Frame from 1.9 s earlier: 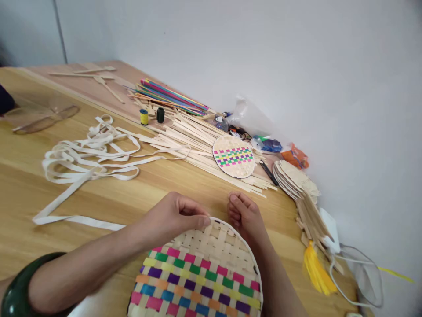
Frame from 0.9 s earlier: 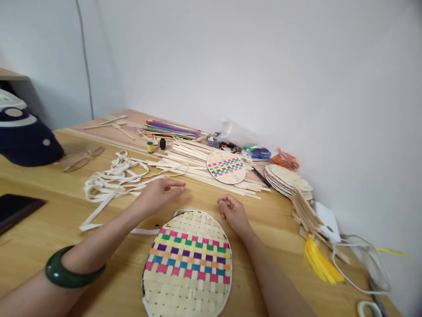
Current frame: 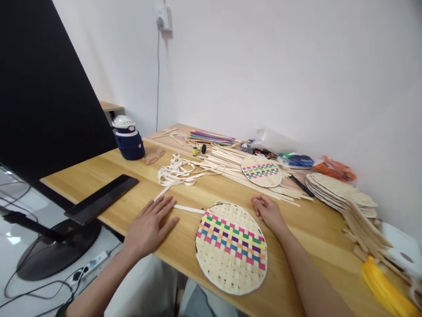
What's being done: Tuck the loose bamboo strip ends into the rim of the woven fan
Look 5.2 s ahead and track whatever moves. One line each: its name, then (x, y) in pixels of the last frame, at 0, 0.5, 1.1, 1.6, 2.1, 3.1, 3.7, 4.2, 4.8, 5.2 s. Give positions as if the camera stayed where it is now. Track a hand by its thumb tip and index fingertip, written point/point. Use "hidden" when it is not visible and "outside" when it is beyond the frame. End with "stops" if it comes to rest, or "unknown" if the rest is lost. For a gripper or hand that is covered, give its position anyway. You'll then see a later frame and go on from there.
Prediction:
round woven bamboo fan with colorful stripes and white edging: (231, 246) (231, 246) (231, 246) (231, 246) (228, 243) (233, 240) (236, 236) (232, 235) (229, 240) (230, 241)
right hand: (252, 198)/(253, 202) (250, 199)/(253, 202) (252, 198)/(252, 202) (252, 197)/(252, 201) (251, 200)/(250, 202) (247, 201)/(244, 203) (252, 198)/(249, 198) (248, 201)/(245, 197) stops

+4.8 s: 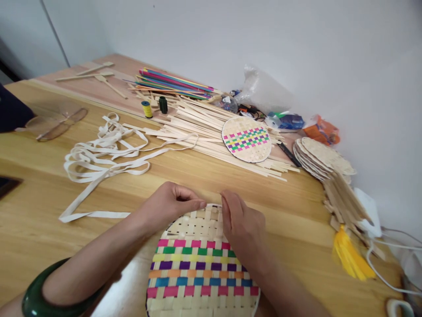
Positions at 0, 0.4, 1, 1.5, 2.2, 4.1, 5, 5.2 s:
round woven bamboo fan with colorful stripes and white edging: (203, 268) (205, 266) (204, 266) (203, 267) (213, 271) (219, 277) (205, 268) (205, 266)
left hand: (210, 204)/(201, 216) (212, 205)/(210, 208) (214, 204)/(209, 211) (212, 205)/(207, 212) (213, 206)/(211, 212) (212, 208)/(211, 211) (213, 205)/(214, 207) (212, 203)/(210, 210)
right hand: (229, 202)/(222, 193) (230, 200)/(223, 192) (229, 199)/(223, 191) (231, 195)/(227, 193) (221, 201)/(220, 200) (215, 216)/(212, 213) (220, 215)/(214, 220) (221, 213)/(215, 218)

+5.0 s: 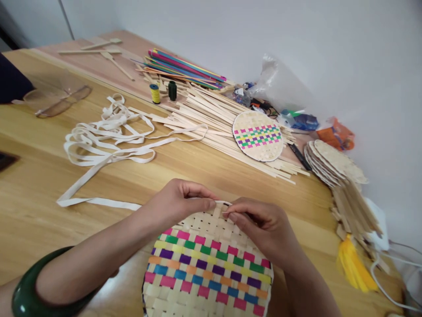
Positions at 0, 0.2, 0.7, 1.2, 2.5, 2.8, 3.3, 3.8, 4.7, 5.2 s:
round woven bamboo fan with colorful stripes and white edging: (208, 268) (208, 266) (205, 270) (206, 271) (216, 269) (217, 270) (218, 273) (221, 282) (207, 275) (204, 267)
left hand: (221, 203)/(221, 204) (221, 201)/(217, 207) (221, 202)/(215, 212) (220, 206)/(216, 209) (222, 206)/(220, 210) (221, 209)/(221, 209) (223, 208)/(221, 210) (224, 218)/(222, 217) (223, 210)/(216, 219) (216, 204)/(213, 212)
right hand: (228, 214)/(222, 219) (229, 213)/(223, 217) (228, 218)/(221, 221) (227, 216)/(220, 219) (233, 197)/(228, 203) (226, 216)/(219, 211) (227, 212)/(218, 210) (225, 216)/(220, 219) (230, 211)/(222, 208) (263, 216)/(255, 221)

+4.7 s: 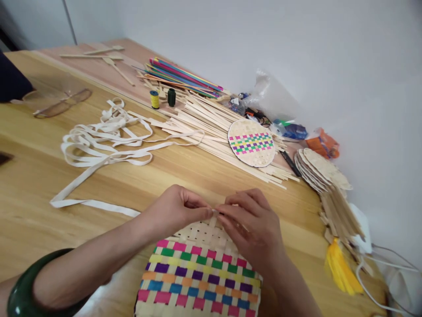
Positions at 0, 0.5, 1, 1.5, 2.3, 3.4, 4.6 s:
round woven bamboo fan with colorful stripes and white edging: (200, 276) (198, 269) (188, 274) (188, 275) (190, 270) (194, 277) (201, 286)
thin sewing needle: hidden hidden hidden hidden (217, 210) hidden (233, 208)
left hand: (217, 213)/(210, 222) (211, 207)/(208, 215) (205, 212)/(202, 219) (208, 211)/(204, 218) (209, 208)/(205, 216) (210, 213)/(207, 223) (222, 223)/(218, 231)
right hand: (223, 213)/(217, 211) (254, 216)/(246, 221) (251, 241)/(243, 238) (231, 217)/(221, 212) (226, 216)/(217, 218) (227, 217)/(224, 223) (240, 191)/(240, 194)

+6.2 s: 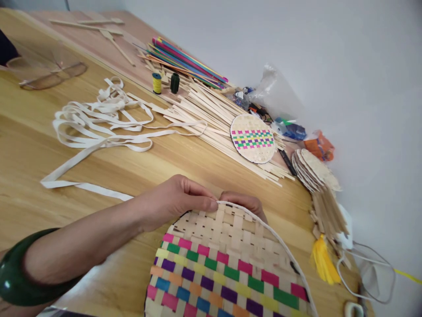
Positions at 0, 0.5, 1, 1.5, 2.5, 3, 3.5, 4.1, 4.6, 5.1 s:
round woven bamboo fan with colorful stripes and white edging: (226, 277) (221, 275) (199, 265) (199, 264) (199, 258) (199, 258) (198, 268) (203, 262) (204, 276) (206, 274)
thin sewing needle: hidden hidden hidden hidden hidden hidden hidden hidden (225, 208) (236, 203)
left hand: (222, 208)/(221, 208) (219, 210)/(217, 209) (218, 208)/(213, 211) (218, 206)/(210, 212) (214, 199)/(209, 208) (212, 200)/(209, 208) (213, 207)/(210, 218) (217, 203)/(212, 215) (225, 219)/(220, 229) (227, 217)/(220, 227)
right hand: (223, 214)/(222, 216) (223, 207)/(221, 202) (226, 207)/(218, 204) (227, 205)/(221, 201) (231, 205)/(222, 202) (227, 205)/(220, 205) (224, 213)/(219, 228) (231, 203)/(227, 203) (226, 208)/(222, 214) (240, 183)/(240, 187)

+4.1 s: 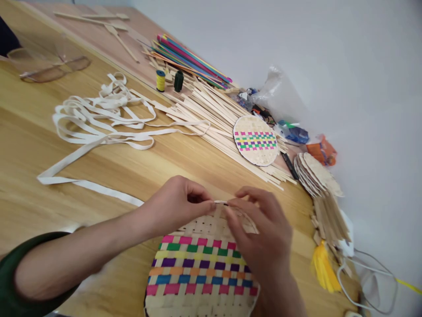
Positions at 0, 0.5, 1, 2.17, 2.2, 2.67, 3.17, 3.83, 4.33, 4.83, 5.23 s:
round woven bamboo fan with colorful stripes and white edging: (202, 266) (203, 281) (205, 280) (198, 265) (198, 264) (207, 267) (209, 247) (192, 254) (189, 251) (189, 248) (194, 254)
thin sewing needle: hidden (227, 211) (238, 206) hidden hidden hidden hidden hidden hidden hidden hidden
left hand: (218, 205)/(213, 217) (227, 222)/(220, 233) (228, 220)/(221, 230) (218, 201)/(219, 196) (217, 200)/(218, 196) (213, 183)/(205, 193) (205, 173)/(202, 173) (222, 183)/(214, 186) (216, 186)/(204, 194) (212, 191)/(205, 192) (218, 197)/(212, 200)
right hand: (233, 205)/(229, 206) (227, 211)/(223, 217) (243, 185)/(242, 189) (237, 204)/(236, 208) (234, 208)/(232, 212) (229, 212)/(226, 213) (235, 198)/(231, 199) (222, 201)/(219, 204) (217, 204)/(212, 208) (221, 201)/(216, 205) (230, 193)/(225, 194)

